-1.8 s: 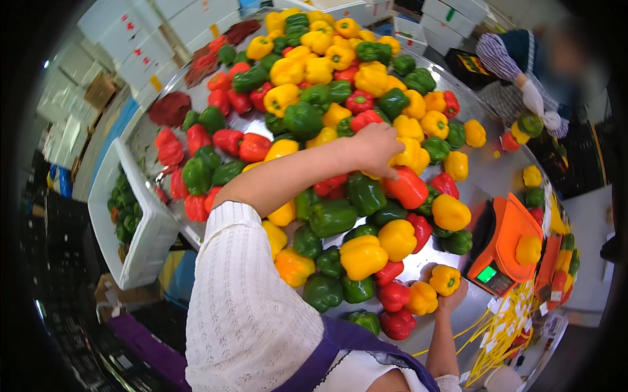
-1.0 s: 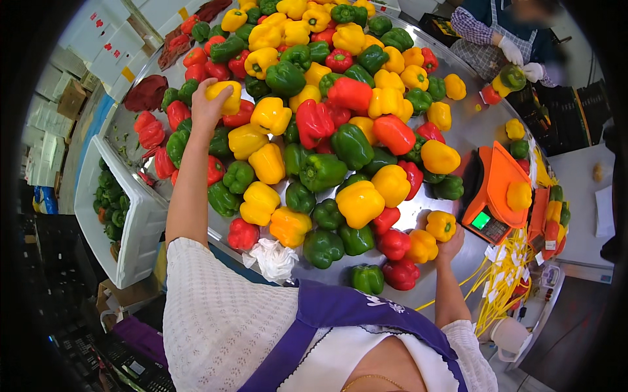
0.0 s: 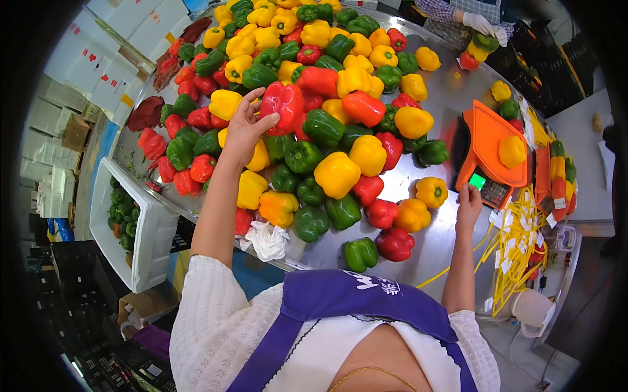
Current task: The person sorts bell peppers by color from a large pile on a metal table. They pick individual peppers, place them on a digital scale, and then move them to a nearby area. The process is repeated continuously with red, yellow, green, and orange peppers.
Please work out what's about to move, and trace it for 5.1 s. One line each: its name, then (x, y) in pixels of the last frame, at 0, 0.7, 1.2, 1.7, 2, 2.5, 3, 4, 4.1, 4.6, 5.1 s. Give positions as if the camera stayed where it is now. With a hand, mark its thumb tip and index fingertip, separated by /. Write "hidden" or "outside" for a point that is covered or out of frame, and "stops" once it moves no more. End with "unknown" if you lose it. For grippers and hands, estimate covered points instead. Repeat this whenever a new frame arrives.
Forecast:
red bell pepper: (282, 107) (504, 152) stops
dark green bell pepper: (311, 222) (311, 222) (311, 222) (311, 222) (311, 222) (311, 222) (315, 219) (394, 211) (439, 195) (513, 159) (511, 159)
left hand: (279, 116)/(266, 89) (357, 200)/(361, 175) (297, 183)/(296, 169) (288, 182)/(287, 171) (293, 187)/(292, 181) (192, 165)/(192, 160) (324, 246)/(328, 216) (364, 224)/(365, 188) (350, 213)/(349, 186) (311, 199)/(307, 177) (311, 196)/(306, 175)
right hand: (462, 186)/(461, 184) (492, 152)/(517, 145) (471, 189)/(485, 176) (407, 211)/(427, 183) (394, 212)/(408, 184) (404, 204)/(414, 182) (399, 206)/(412, 182) (394, 231)/(408, 184) (433, 212)/(458, 178) (503, 164)/(527, 157) (532, 187)/(538, 187)

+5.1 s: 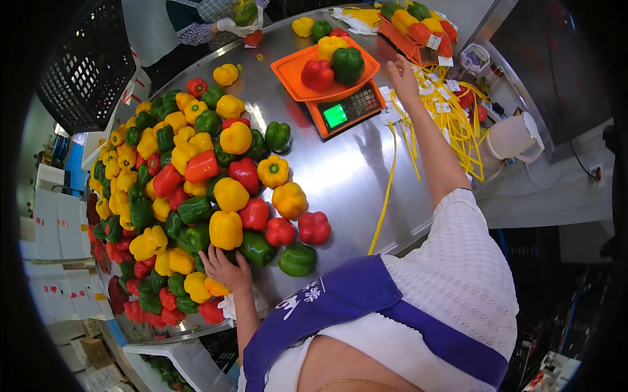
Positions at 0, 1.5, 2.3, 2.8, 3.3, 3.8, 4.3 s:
yellow bell pepper: (332, 47) (332, 47) (332, 47) (332, 47) (332, 47) (328, 49) (371, 170)
red bell pepper: (317, 74) (317, 74) (317, 74) (317, 74) (317, 74) (314, 71) (363, 199)
dark green bell pepper: (347, 65) (344, 67) (347, 66) (351, 64) (351, 64) (347, 76) (394, 210)
left hand: (235, 253)/(216, 245) (247, 243)/(238, 238) (257, 232)/(249, 227) (258, 212)/(253, 206) (278, 151)/(262, 133) (305, 61)/(300, 62) (372, 197)/(356, 187)
right hand: (386, 63)/(397, 55) (348, 78)/(347, 47) (358, 73)/(361, 39) (405, 108)/(410, 75) (380, 53)/(384, 43) (338, 42)/(326, 38) (378, 172)/(374, 152)

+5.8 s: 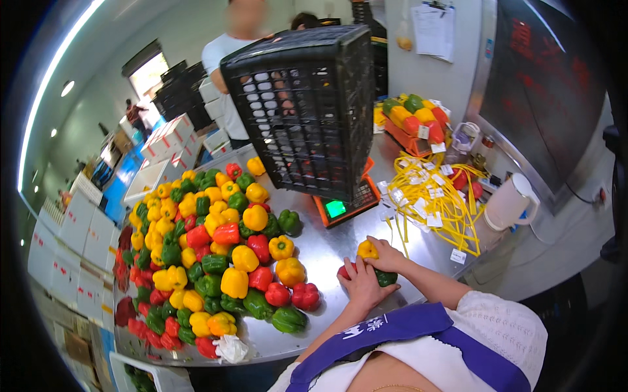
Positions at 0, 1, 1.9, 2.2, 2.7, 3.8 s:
left hand: (395, 287)/(368, 262) (385, 296)/(364, 268) (382, 300)/(368, 272) (381, 300)/(368, 273) (380, 302)/(368, 275) (370, 291)/(365, 272)
right hand: (364, 261)/(369, 236) (363, 260)/(377, 233) (369, 259)/(381, 233) stops

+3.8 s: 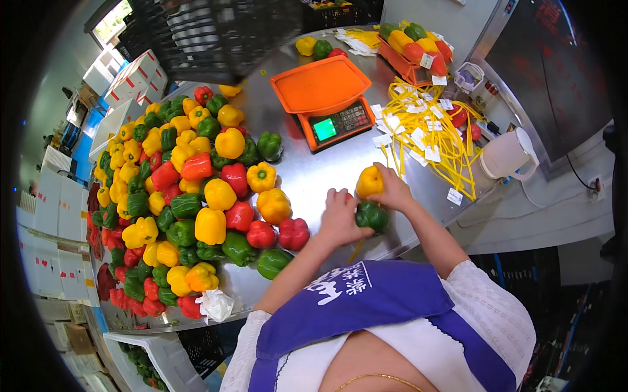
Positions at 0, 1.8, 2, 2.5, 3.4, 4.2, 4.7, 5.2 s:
yellow bell pepper: (371, 182) (331, 71) stops
red bell pepper: (347, 199) (303, 80) stops
dark green bell pepper: (372, 217) (316, 197) (302, 204) stops
long green bell pepper: (182, 232) (182, 232) (182, 232) (161, 229) (344, 119) (330, 88) stops
left hand: (364, 227)/(357, 204) (203, 203)/(194, 200) (181, 212)/(167, 211) (150, 233)/(155, 222) (196, 208)/(179, 201) (195, 204)/(180, 198) (195, 202)/(179, 196) (193, 191)/(175, 183)
right hand: (367, 197)/(377, 161) (326, 214)/(311, 182) (314, 220)/(301, 193) (318, 218)/(305, 186) (342, 131)/(351, 100) (371, 118)/(387, 94) (375, 160)/(380, 142) (342, 105)/(348, 78)

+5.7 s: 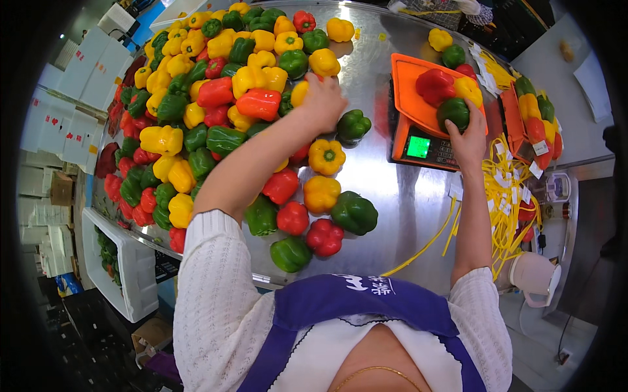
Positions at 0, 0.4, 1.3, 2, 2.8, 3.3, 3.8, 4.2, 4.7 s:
long green bell pepper: (453, 115) (353, 120) (298, 109) (298, 109) (298, 109) (298, 109) (298, 109) (298, 109) hidden
round green bell pepper: (293, 64) (293, 64) (293, 64) (295, 40) (445, 111) (445, 111) (451, 111) (369, 103) (230, 98)
yellow bell pepper: (302, 94) (236, 94) (201, 130) (196, 132) (194, 124) (191, 122) (200, 121) (198, 119) (198, 134)
left hand: (331, 115)/(339, 99) (248, 94)/(235, 74) (208, 128)/(190, 116) (204, 128)/(187, 118) (203, 121)/(187, 113) (204, 120)/(186, 112) (218, 121)/(194, 113) (218, 120)/(195, 113) (197, 140)/(182, 120)
right hand: (452, 123)/(471, 100) (355, 133)/(361, 99) (325, 114)/(319, 91) (295, 57)/(303, 26) (469, 168)/(491, 158) (456, 185)/(471, 174) (446, 112)/(464, 92) (377, 114)/(390, 77) (239, 110)/(237, 77)

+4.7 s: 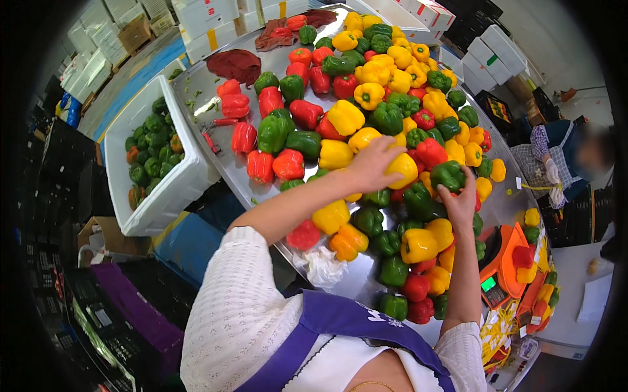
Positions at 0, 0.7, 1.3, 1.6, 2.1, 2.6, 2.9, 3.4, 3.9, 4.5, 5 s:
round green bell pepper: (448, 177) (427, 176) stops
green bell pepper: hidden hidden hidden hidden (352, 62) (437, 92) (452, 171) (448, 206) (447, 206) (499, 272) (518, 270)
green bell pepper: hidden hidden hidden (408, 104) (408, 104) (408, 104) (408, 104) (418, 95) (430, 85) (424, 209) (401, 193)
large yellow bell pepper: (374, 73) (377, 68) (426, 109) (411, 140) stops
left hand: (398, 175)/(399, 145) (382, 67)/(370, 52) (441, 92)/(439, 80) (358, 60)/(352, 51) (355, 68)/(349, 53) (437, 88)/(437, 91) (444, 140)/(445, 127) (409, 121)/(417, 108) (437, 81)/(438, 78) (424, 222)/(436, 196) (408, 204)/(406, 181)
right hand: (442, 188)/(461, 168) (419, 184)/(433, 168) (421, 187)/(433, 171) (420, 187)/(429, 170) (418, 187)/(429, 171) (432, 175)/(459, 156) (438, 181)/(467, 164) (432, 214)/(462, 200) (432, 211)/(459, 201) (491, 273)/(508, 271) (508, 270)/(525, 275)

